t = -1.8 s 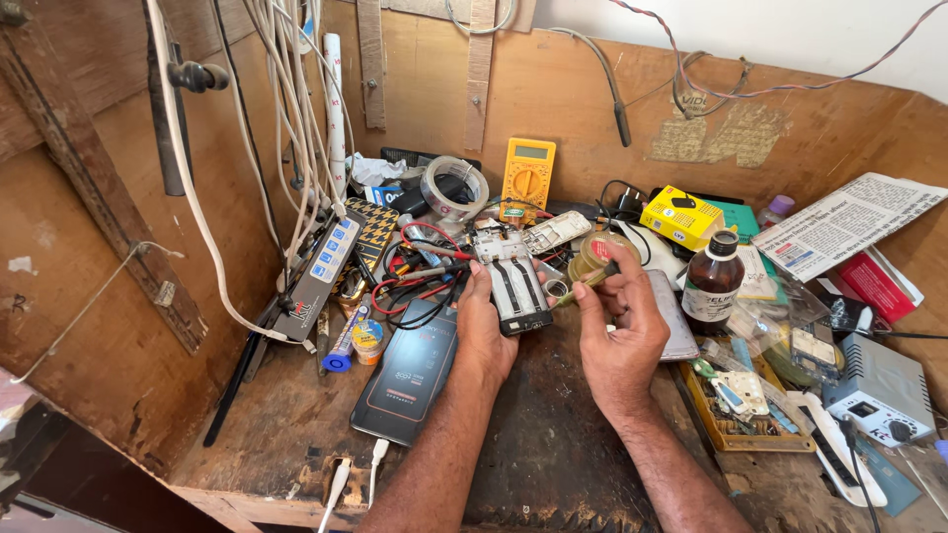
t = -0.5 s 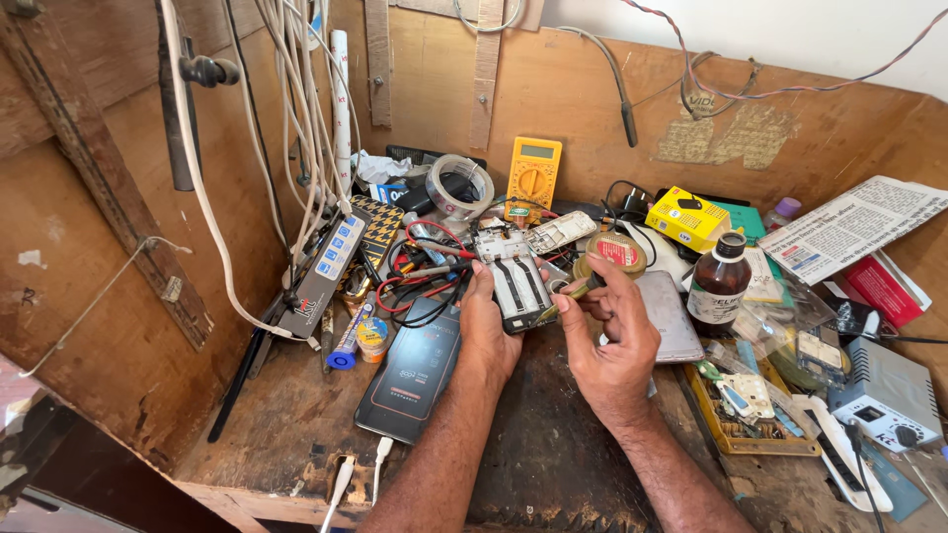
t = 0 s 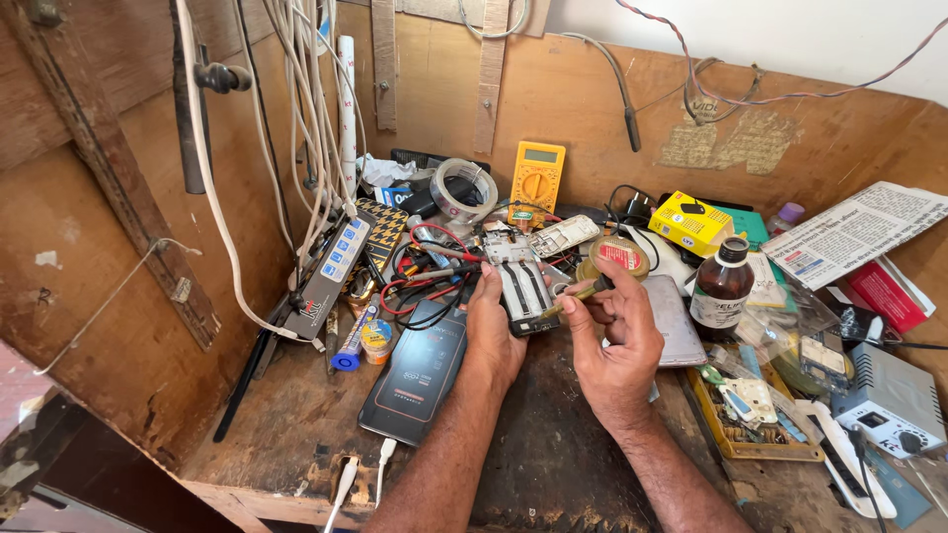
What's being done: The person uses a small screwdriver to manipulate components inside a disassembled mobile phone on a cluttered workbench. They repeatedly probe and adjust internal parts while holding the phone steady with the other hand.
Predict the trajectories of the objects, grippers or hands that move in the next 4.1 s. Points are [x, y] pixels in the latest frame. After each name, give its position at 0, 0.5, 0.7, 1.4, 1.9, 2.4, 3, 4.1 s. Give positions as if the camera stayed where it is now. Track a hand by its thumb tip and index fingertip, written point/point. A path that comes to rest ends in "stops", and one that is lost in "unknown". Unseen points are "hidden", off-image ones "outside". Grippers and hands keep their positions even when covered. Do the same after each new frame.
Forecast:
disassembled phone: [521, 284] [521, 285] [523, 283] [554, 263] [534, 263] [528, 270] [530, 271] [516, 277]
small yellow-green screwdriver: [575, 298] [576, 300] [589, 300] [612, 296] [611, 289] [572, 301] [561, 304] [618, 276]
left hand: [482, 267]/[517, 256] [486, 267]/[520, 257] [496, 261]/[520, 245] [580, 289]/[527, 224] [536, 256]/[518, 227] [511, 251]/[519, 236] [512, 257]/[510, 235] [476, 260]/[510, 245]
right hand: [569, 302]/[601, 260] [578, 299]/[604, 258] [592, 290]/[622, 253] [622, 283]/[655, 255] [618, 283]/[652, 248] [557, 306]/[558, 292] [548, 316]/[558, 313] [610, 280]/[607, 256]

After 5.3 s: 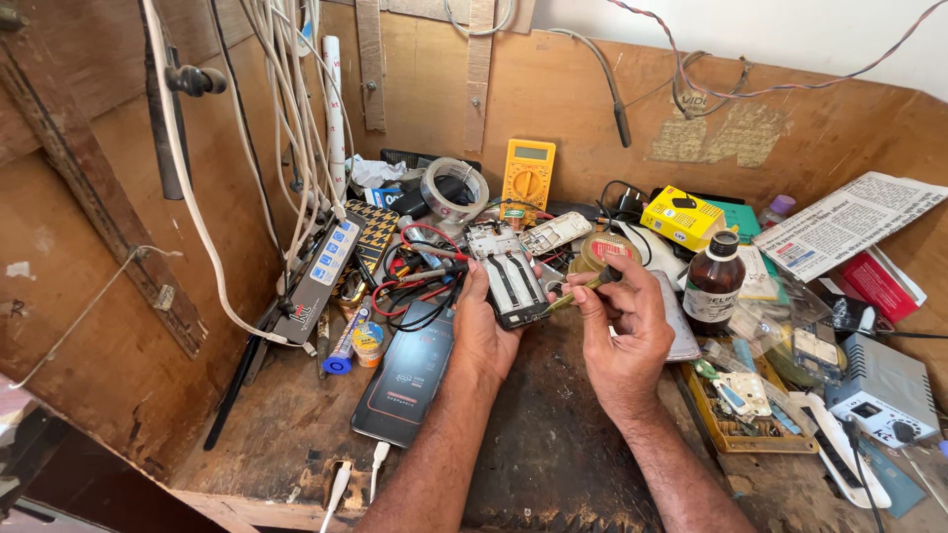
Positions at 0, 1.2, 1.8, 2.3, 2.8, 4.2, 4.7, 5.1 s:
disassembled phone: [510, 278] [513, 276] [513, 276] [514, 276] [515, 277] [506, 265] [521, 262] [518, 262]
small yellow-green screwdriver: [575, 295] [573, 292] [579, 286] [578, 289] [579, 294] [603, 282] stops
left hand: [470, 262]/[501, 247] [475, 259]/[510, 248] [478, 260]/[509, 246] [480, 258]/[514, 248] [481, 261]/[514, 251] [514, 264]/[510, 244] [532, 272]/[535, 262] [524, 271]/[527, 261]
right hand: [582, 290]/[609, 255] [570, 293]/[594, 251] [587, 284]/[602, 242] [564, 292]/[599, 245] [578, 288]/[600, 247] [604, 281]/[635, 249] stops

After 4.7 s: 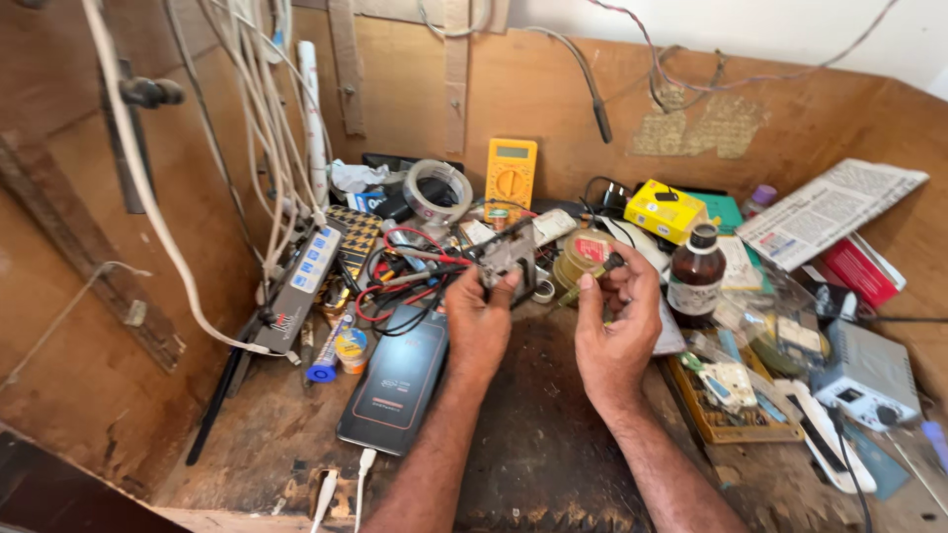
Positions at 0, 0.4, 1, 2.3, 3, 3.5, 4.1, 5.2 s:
disassembled phone: [505, 262] [502, 263] [502, 256] [466, 282] [469, 277] [472, 282] [484, 282] [535, 346]
small yellow-green screwdriver: [590, 277] [592, 278] [589, 278] [580, 277] [548, 287] [541, 290] [556, 285] [594, 271]
small black plastic phone cover piece: hidden hidden hidden [503, 313] [508, 311] [511, 314] [533, 310] [570, 290]
left hand: [516, 272]/[519, 262] [509, 271]/[511, 261] [510, 263]/[512, 263] [458, 268]/[474, 241] [463, 265]/[464, 229] [465, 268]/[466, 232] [472, 269]/[474, 230] [522, 287]/[573, 291]
right hand: [587, 278]/[614, 246] [585, 279]/[612, 247] [580, 283]/[608, 250] [571, 280]/[558, 276] [545, 292]/[552, 295] [540, 295]/[548, 305] [546, 288]/[542, 299] [578, 273]/[568, 287]

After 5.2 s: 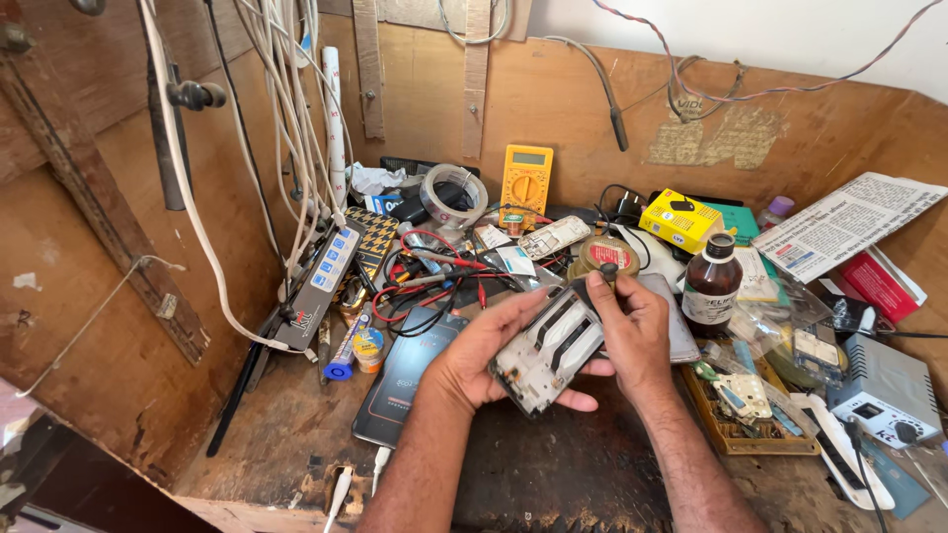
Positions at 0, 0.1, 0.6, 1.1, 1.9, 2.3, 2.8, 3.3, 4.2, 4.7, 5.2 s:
disassembled phone: [547, 349] [545, 348] [526, 325] [525, 326] [525, 327] [522, 326] [524, 327] [523, 327] [529, 330] stops
small yellow-green screwdriver: [607, 277] [608, 275] [610, 284] [575, 298] [576, 310] [576, 310] [577, 311] [577, 307] [565, 311] [566, 308] [554, 308]
small black plastic phone cover piece: [584, 295] [578, 293] [530, 281] [527, 281] stops
left hand: [536, 291]/[586, 296] [536, 284]/[587, 298] [500, 283]/[550, 282] [502, 282]/[548, 281] [496, 285]/[529, 275] [500, 286]/[527, 274] [495, 284]/[528, 275] [496, 287]/[518, 270] [502, 288]/[521, 271] [502, 290]/[518, 275] [498, 285]/[520, 262]
right hand: [592, 278]/[581, 291] [594, 277]/[579, 277] [605, 279]/[603, 269] [577, 302]/[568, 279] [571, 312]/[568, 304] [568, 308]/[562, 302] [568, 310]/[564, 304] [563, 301]/[560, 294] [550, 310]/[551, 298] [553, 297]/[552, 285] [544, 308]/[545, 288]

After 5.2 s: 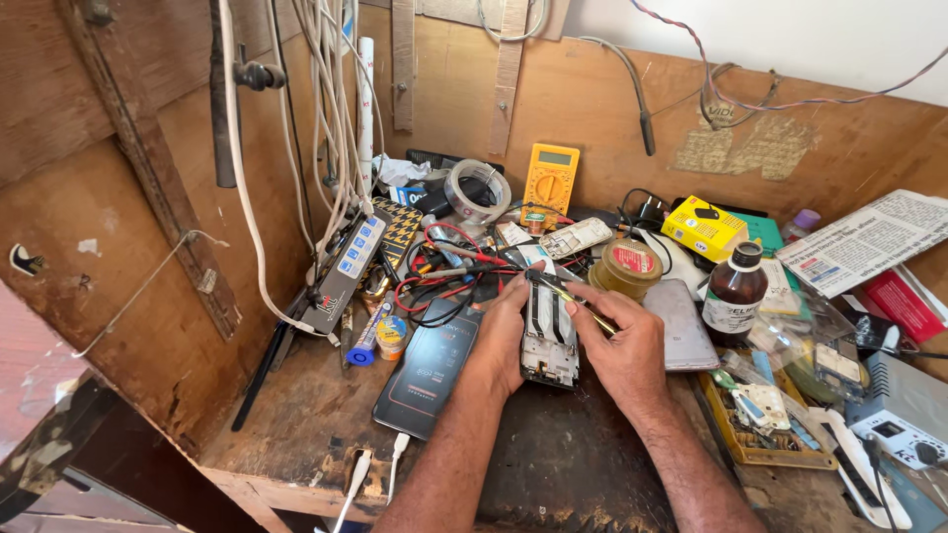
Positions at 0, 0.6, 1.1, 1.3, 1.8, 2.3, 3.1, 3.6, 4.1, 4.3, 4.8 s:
small yellow-green screwdriver: [581, 308] [575, 310] [571, 310] [555, 302] [551, 299] [603, 270] [575, 273] [584, 266] [623, 258] [637, 264] [616, 280]
small black plastic phone cover piece: [548, 281] [547, 281] [554, 280] [557, 282] [559, 283] [558, 279] [556, 276] [563, 270] [593, 269] [604, 276] [590, 300]
left hand: [524, 283]/[547, 261] [525, 283]/[550, 264] [528, 283]/[547, 271] [526, 283]/[551, 273] [526, 284]/[550, 274] [528, 281]/[559, 275] [533, 280]/[554, 258] [534, 281]/[563, 266] [532, 282]/[564, 262] [534, 284]/[565, 260] [568, 290]/[570, 291]
right hand: [571, 307]/[572, 287] [565, 307]/[564, 292] [557, 305]/[565, 304] [552, 306]/[554, 294] [553, 305]/[553, 291] [600, 281]/[595, 282] [555, 285]/[558, 266] [566, 269]/[576, 271] [605, 255]/[598, 267] [618, 263]/[609, 287] [596, 284]/[584, 295]

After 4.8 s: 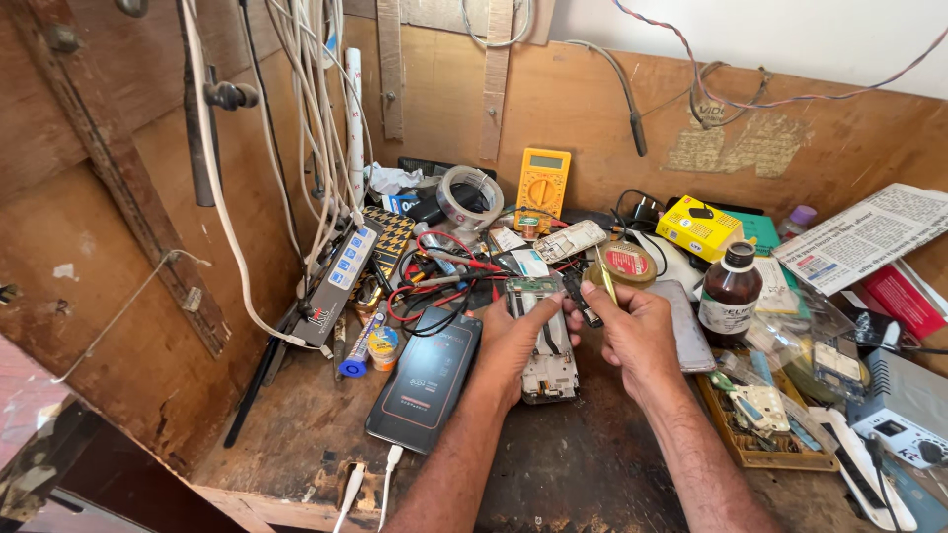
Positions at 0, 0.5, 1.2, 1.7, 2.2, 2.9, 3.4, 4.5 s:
small black plastic phone cover piece: [582, 302] [565, 303] [560, 301] [563, 299] [565, 280] [554, 285] [570, 273] [588, 286]
left hand: [559, 293]/[562, 293] [550, 295]/[541, 288] [541, 292]/[533, 284] [542, 291]/[532, 281] [492, 280]/[555, 284] [504, 284]/[558, 288] [506, 281]/[556, 274] [513, 281]/[560, 274]
right hand: [588, 286]/[577, 297] [592, 280]/[577, 303] [586, 301]/[578, 310] [584, 303]/[579, 308] [585, 296]/[579, 279] [583, 297]/[589, 270] [594, 286]/[600, 266] [598, 282]/[599, 269]

